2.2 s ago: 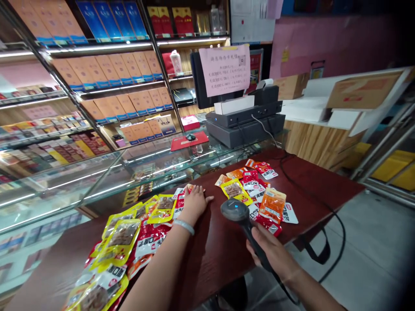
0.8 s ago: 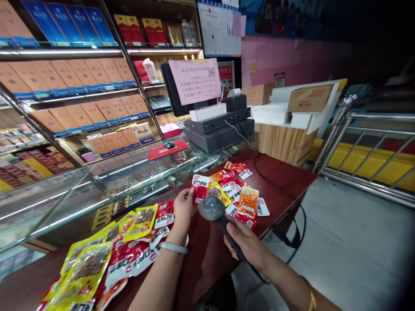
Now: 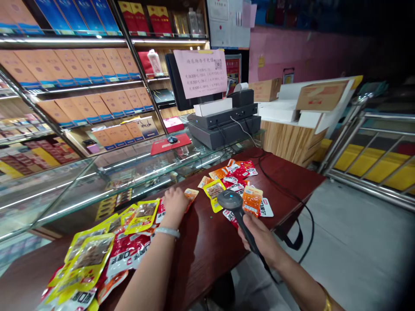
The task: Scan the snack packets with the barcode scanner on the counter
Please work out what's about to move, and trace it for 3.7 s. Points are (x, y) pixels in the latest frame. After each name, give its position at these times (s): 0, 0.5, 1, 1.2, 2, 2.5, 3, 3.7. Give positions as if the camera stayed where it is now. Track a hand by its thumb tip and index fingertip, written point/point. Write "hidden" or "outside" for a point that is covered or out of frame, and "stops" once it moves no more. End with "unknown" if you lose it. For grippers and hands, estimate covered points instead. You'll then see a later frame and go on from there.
handheld barcode scanner: (233, 205) (224, 204) (230, 198) (232, 200) (224, 210) (226, 207) (234, 205) (225, 211)
orange snack packet: (189, 198) (202, 193) (209, 196) (212, 184) hidden hidden hidden hidden
red and white snack packet: (171, 209) (171, 209) (171, 209) (171, 209) (194, 203) (204, 202) (232, 183) (232, 183)
orange snack packet: hidden (163, 209) (163, 209) (163, 209) (163, 209) (163, 209) (163, 209) (188, 210)
left hand: (192, 196)/(184, 192) (198, 193)/(194, 194) (207, 193)/(203, 194) (218, 185)/(213, 186) (193, 200)/(189, 197) (202, 198)/(198, 196) (216, 187)/(212, 179) (190, 207)/(189, 195)
right hand: (243, 214)/(238, 219) (236, 214)/(226, 213) (241, 209)/(235, 218) (242, 211)/(241, 222) (235, 220)/(226, 218) (239, 219)/(230, 220) (245, 217)/(243, 227) (235, 222)/(235, 230)

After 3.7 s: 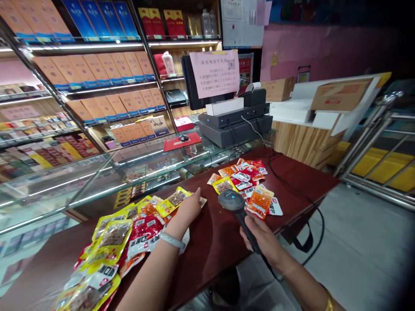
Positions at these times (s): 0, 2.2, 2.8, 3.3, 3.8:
handheld barcode scanner: (235, 206) (246, 203) (240, 204) stops
orange snack packet: (200, 202) (247, 175) (247, 175) (247, 175) hidden
small yellow snack packet: (174, 201) (185, 195) (186, 192) (215, 199) (236, 184)
left hand: (200, 201)/(199, 189) (188, 196)/(184, 186) (186, 193)/(180, 193) (211, 199)/(206, 197) (219, 194)/(214, 181)
right hand: (244, 216)/(244, 224) (256, 214)/(251, 219) (251, 216)/(243, 216) (250, 215)/(241, 220) (249, 215)/(245, 223)

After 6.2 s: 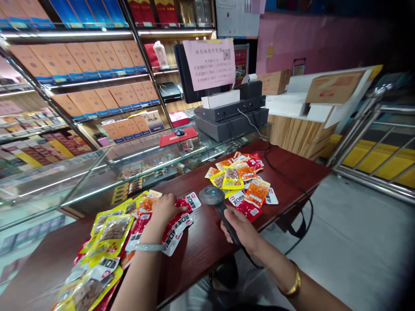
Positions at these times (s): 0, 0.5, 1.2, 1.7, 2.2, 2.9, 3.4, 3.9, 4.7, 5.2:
handheld barcode scanner: (215, 201) (217, 200) (218, 202) (216, 203) (238, 188) (223, 198) (219, 203) (222, 202) (229, 202) (229, 202)
red and white snack packet: hidden (180, 194) (193, 189) (199, 186) (233, 163) (233, 162) (233, 162) (233, 162) hidden hidden
red and white snack packet: (189, 203) (189, 203) (189, 203) (189, 203) (189, 203) (189, 195) (191, 183) (199, 180) (236, 163) (236, 163)
left hand: (183, 206)/(174, 203) (170, 185)/(171, 189) (182, 187)/(181, 189) (190, 184)/(189, 186) (222, 163)/(220, 165) (185, 198)/(179, 193) (185, 183)/(186, 186) (198, 179)/(198, 183) (177, 204)/(172, 201) (187, 195)/(184, 193)
right hand: (224, 209)/(219, 213) (227, 210)/(227, 219) (228, 212)/(222, 215) (226, 213)/(217, 211) (247, 199)/(240, 206) (233, 208)/(226, 213) (230, 213)/(220, 212) (232, 213)/(223, 213) (238, 211)/(233, 214) (238, 213)/(233, 216)

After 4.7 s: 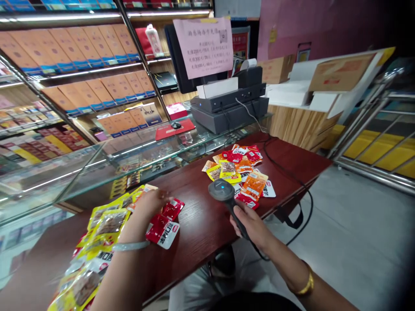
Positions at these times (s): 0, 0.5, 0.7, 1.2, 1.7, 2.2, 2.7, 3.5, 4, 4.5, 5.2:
handheld barcode scanner: (225, 195) (225, 196) (226, 195) (220, 197) (222, 191) (231, 188) (241, 185) (196, 234) (212, 219) (249, 194) (209, 206)
red and white snack packet: (172, 209) (172, 209) (172, 209) (187, 200) (199, 186) (212, 179) (234, 161) (234, 161) (234, 161) hidden hidden
red and white snack packet: (162, 232) (162, 232) (162, 232) (162, 232) (162, 232) hidden hidden (174, 223) (184, 220) (243, 170) (269, 168)
left hand: (173, 197)/(169, 194) (183, 188)/(181, 187) (183, 190)/(180, 186) (183, 204)/(179, 195) (199, 187)/(192, 183) (215, 174)/(208, 177) (213, 181)/(209, 172) (174, 234)/(167, 228) (186, 225)/(176, 222) (239, 183)/(229, 176) (178, 214)/(168, 202)
right hand: (233, 205)/(229, 207) (233, 206)/(229, 209) (234, 207)/(228, 207) (229, 207)/(221, 207) (232, 202)/(222, 201) (241, 198)/(233, 202) (250, 194)/(241, 197) (206, 245)/(201, 240) (224, 230)/(216, 230) (263, 206)/(245, 203) (218, 216)/(214, 215)

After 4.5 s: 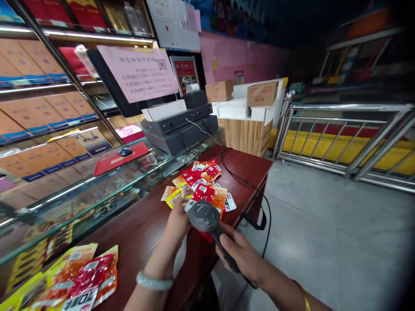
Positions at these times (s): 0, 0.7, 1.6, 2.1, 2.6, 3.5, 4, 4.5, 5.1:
handheld barcode scanner: (207, 221) (165, 252) (134, 274) (156, 250) (183, 225) (154, 262) (155, 264) (187, 223) (172, 237)
red and white snack packet: (201, 193) (227, 182) stops
red and white snack packet: (89, 281) (89, 281) (119, 264) (167, 221) (202, 190) stops
orange snack packet: (108, 274) (108, 274) (108, 274) (108, 274) (108, 274) (137, 266) (141, 263) (185, 195) (195, 176)
left hand: (198, 209)/(189, 203) (128, 277)/(112, 265) (117, 278)/(112, 288) unknown
right hand: (218, 234)/(207, 231) (173, 266)/(174, 261) (142, 288)/(149, 287) (169, 262)/(164, 262) (194, 237)/(189, 240) (162, 276)/(171, 280) (167, 274)/(165, 277) (198, 234)/(190, 232) (181, 250)/(178, 246)

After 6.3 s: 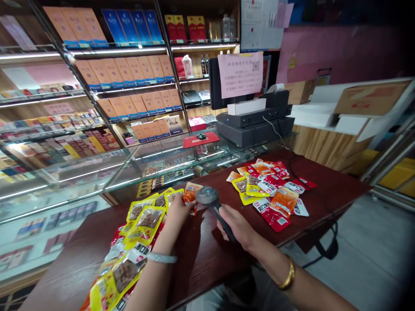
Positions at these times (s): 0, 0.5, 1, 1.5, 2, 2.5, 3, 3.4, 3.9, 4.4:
handheld barcode scanner: (210, 200) (227, 195) (234, 196) (225, 205) (232, 203) (236, 200) (234, 201) (213, 206) (225, 202) (230, 205)
orange snack packet: (191, 194) (215, 195) (238, 181) (238, 181) (238, 181) (238, 181) hidden hidden hidden hidden
small yellow snack packet: (174, 199) (174, 199) (174, 199) (194, 202) (203, 201) (211, 200) (228, 197) (233, 199) stops
small yellow snack packet: (161, 200) (161, 200) (161, 200) (161, 200) (161, 200) (161, 200) (161, 200) (171, 195) (200, 203) (202, 199)
left hand: (192, 202)/(188, 199) (213, 199)/(209, 197) (209, 199)/(202, 187) (202, 212)/(193, 204) unknown
right hand: (219, 206)/(217, 215) (237, 203)/(233, 212) (244, 205)/(240, 214) (235, 212)/(229, 220) (243, 212)/(240, 221) (248, 208)/(242, 217) (243, 211)/(240, 221) (224, 213)/(226, 226) (234, 209)/(233, 220) (241, 213)/(237, 222)

